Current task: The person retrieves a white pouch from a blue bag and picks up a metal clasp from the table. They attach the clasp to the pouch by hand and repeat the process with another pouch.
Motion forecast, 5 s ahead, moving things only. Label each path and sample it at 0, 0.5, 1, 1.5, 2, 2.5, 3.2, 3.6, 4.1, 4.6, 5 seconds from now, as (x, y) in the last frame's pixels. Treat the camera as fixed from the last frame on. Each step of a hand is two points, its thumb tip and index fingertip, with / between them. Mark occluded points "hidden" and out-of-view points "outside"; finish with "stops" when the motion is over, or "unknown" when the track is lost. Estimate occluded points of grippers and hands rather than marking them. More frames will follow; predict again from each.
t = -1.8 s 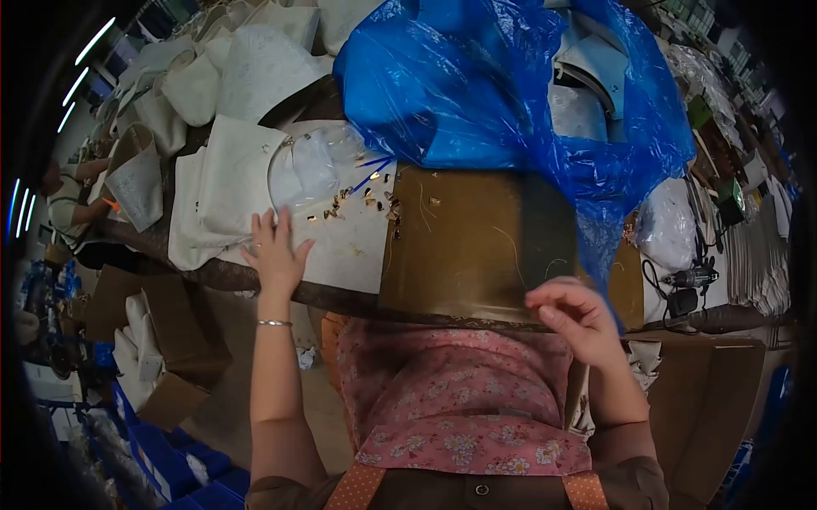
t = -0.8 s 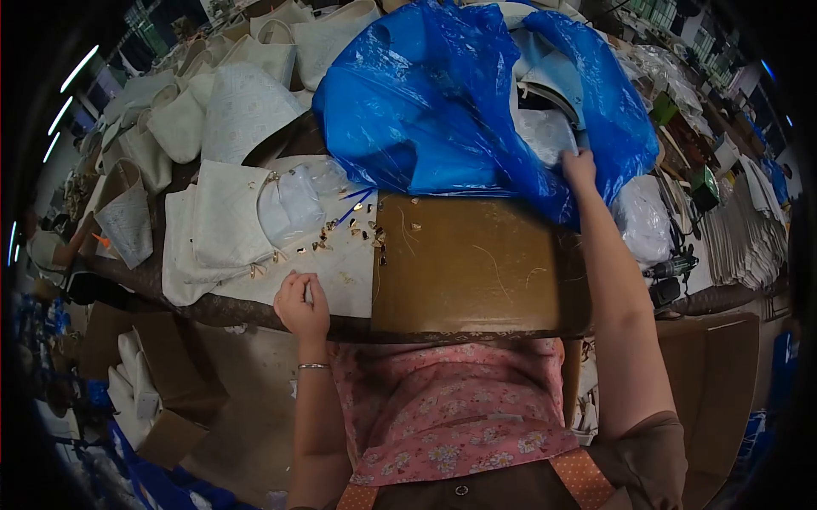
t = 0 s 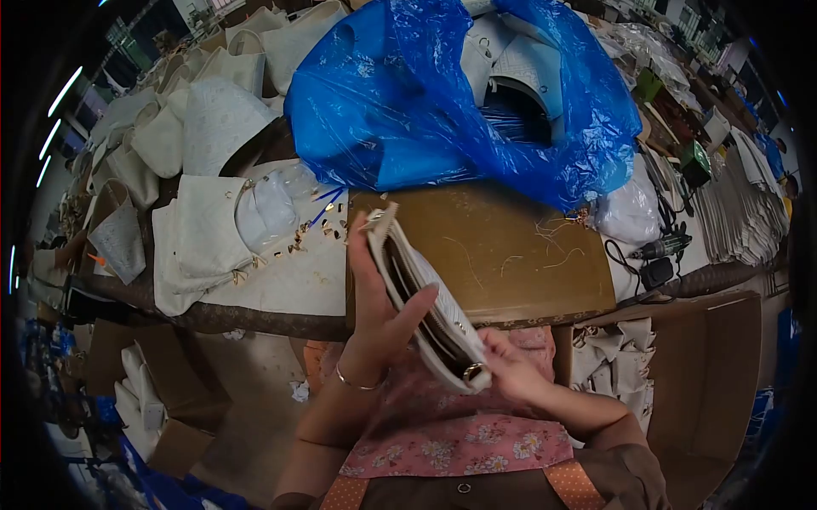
white zippered pouch: (428, 303) (429, 351) (422, 349) (429, 345) (427, 347) (424, 345) (419, 348) stops
gold metal zipper clasp: hidden hidden hidden hidden (542, 252) (440, 305) (419, 312) (411, 326) (401, 327) (411, 329) (413, 333)
left hand: (424, 287)/(365, 219) (396, 328)/(432, 299) (407, 306)/(413, 317) (407, 296)/(419, 293) (419, 318)/(425, 318) (419, 311)/(406, 310) (418, 310)/(408, 301) (402, 316)/(401, 316) (395, 315)/(393, 316) (408, 322)/(404, 317) (422, 336)/(413, 321)
right hand: (468, 351)/(460, 338) (462, 316)/(449, 259) (572, 193)/(577, 175) (556, 228)/(553, 214) (551, 240)/(540, 229) (455, 298)/(441, 296) (429, 312)/(426, 302) (437, 311)/(425, 305) (426, 327)/(428, 317) (427, 321)/(414, 308) (420, 321)/(411, 311)

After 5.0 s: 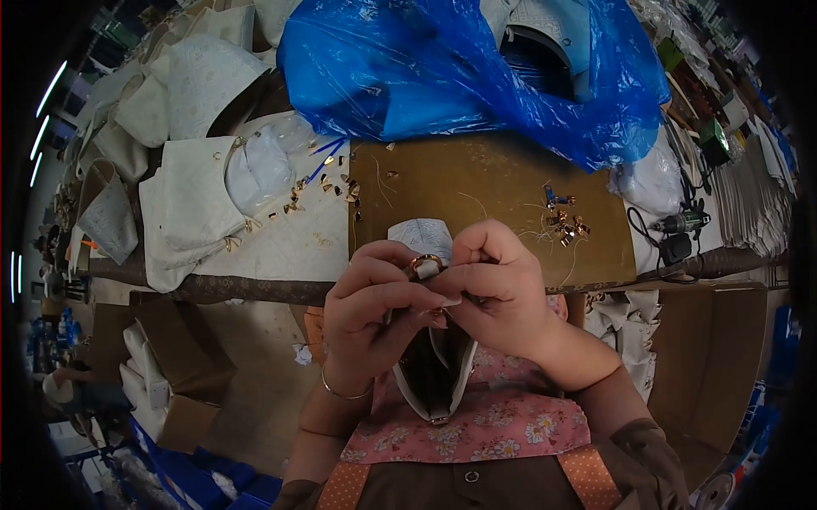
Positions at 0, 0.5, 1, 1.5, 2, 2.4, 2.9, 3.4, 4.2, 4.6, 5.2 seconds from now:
white zippered pouch: (433, 331) (430, 331) (425, 329) (410, 314) (420, 332) (418, 332) (421, 335) (406, 336) (419, 336) stops
gold metal zipper clasp: (434, 312) (432, 300) (430, 286) hidden hidden hidden (416, 281) (420, 287) (414, 309) stops
left hand: (444, 315)/(436, 299) (447, 313)/(442, 296) (410, 268)/(408, 264) (378, 276)/(381, 266) (391, 246)/(394, 239) (391, 253)/(394, 242) (401, 259)/(403, 239) (409, 291)/(401, 271) (404, 292)/(403, 286) (408, 297)/(400, 291) (409, 303)/(394, 289)
right hand: (440, 296)/(432, 285) (445, 291)/(439, 287) (430, 306)/(426, 308) (437, 384)/(428, 378) (460, 403)/(448, 399) (455, 401)/(442, 399) (435, 274)/(420, 275) (423, 307)/(430, 261) (423, 296)/(407, 279) (425, 300)/(409, 284) (420, 303)/(412, 288)

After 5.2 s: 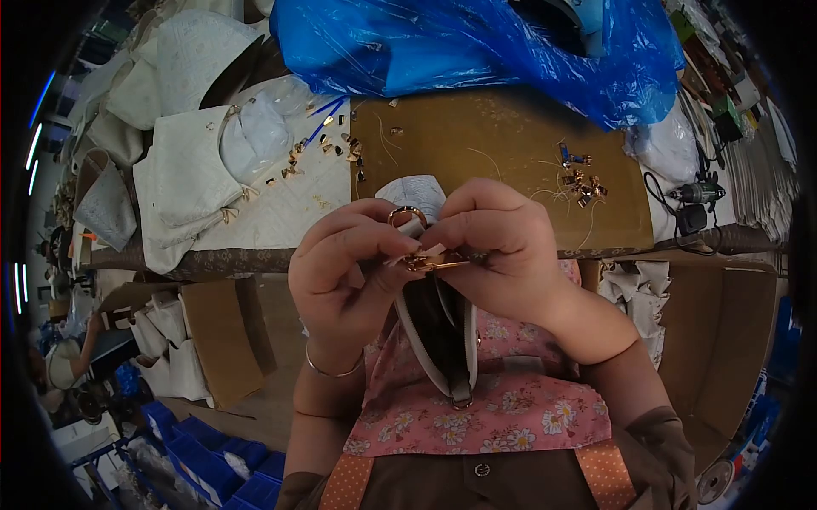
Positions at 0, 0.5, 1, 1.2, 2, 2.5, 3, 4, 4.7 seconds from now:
white zippered pouch: (435, 302) (434, 303) (401, 328) (393, 337) (266, 258) (144, 175) stops
white zippered pouch: hidden hidden hidden hidden hidden hidden hidden outside (549, 173)
large blue plastic bag: (476, 45) (476, 45) (476, 45) (476, 45) (476, 45) (476, 45) outside outside (480, 9)
gold metal zipper clasp: (426, 264) (423, 243) (406, 251) hidden hidden hidden hidden hidden hidden
left hand: (419, 263)/(401, 246) (420, 261)/(401, 240) (387, 239)/(383, 233) (356, 231)/(352, 232) (229, 278)/(193, 260) (162, 198)/(147, 191) (323, 204)/(318, 198) (323, 208)/(317, 205) (467, 222)/(414, 119)
right hand: (431, 263)/(422, 246) (434, 255)/(432, 244) (437, 294)/(407, 296) (432, 305)/(405, 302) (527, 325)/(487, 285) (580, 118)/(568, 94) (450, 51)/(464, 53) outside (624, 221)/(568, 200)

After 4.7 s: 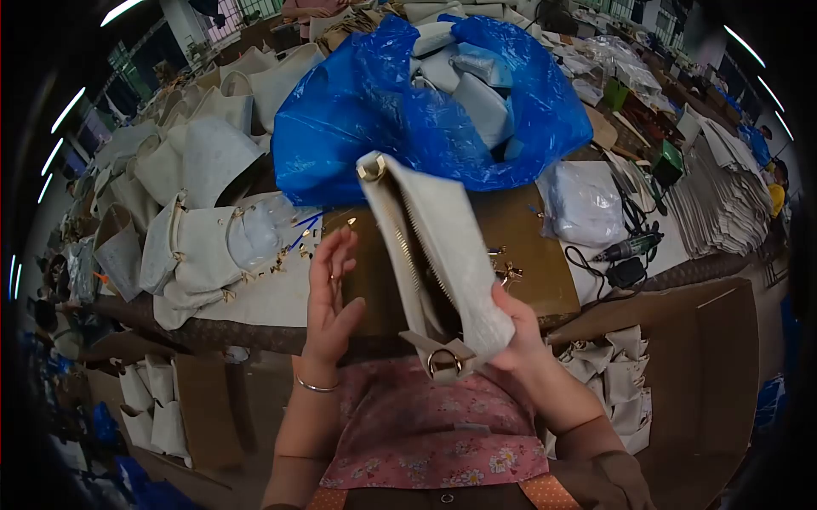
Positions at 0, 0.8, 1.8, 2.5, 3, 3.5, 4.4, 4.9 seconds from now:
white zippered pouch: (434, 261) (438, 326) (395, 344) (388, 336) (383, 329) (379, 317) (377, 299) (376, 301)
gold metal zipper clasp: hidden hidden (508, 279) (413, 315) (413, 292) (404, 277) (379, 272) (377, 274)
left hand: (363, 293)/(335, 235) (438, 359)/(416, 300) (377, 318)/(395, 290) (385, 300)/(400, 299) (401, 285)/(396, 288) (400, 274)/(394, 272) (374, 261)/(373, 262) (376, 267)/(374, 264)
right hand: (499, 285)/(455, 279) (457, 333)/(435, 306) (512, 267)/(512, 261) (427, 313)/(412, 305) (419, 294)/(411, 285) (412, 280)/(407, 267) (393, 274)/(394, 269) (394, 274)/(389, 263)

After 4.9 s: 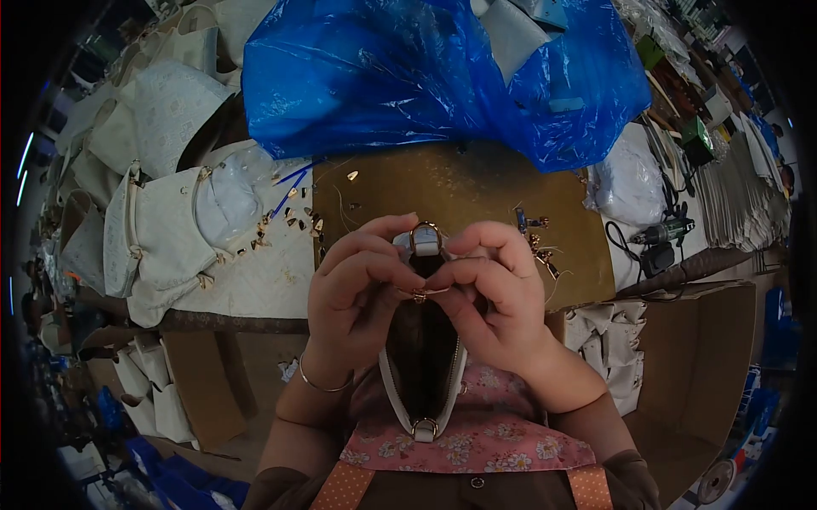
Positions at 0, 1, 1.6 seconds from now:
left hand: (416, 283)/(416, 283) (424, 274)/(419, 264) (373, 240)/(362, 236)
right hand: (442, 291)/(439, 282) (447, 282)/(444, 281) (450, 440)/(457, 433)

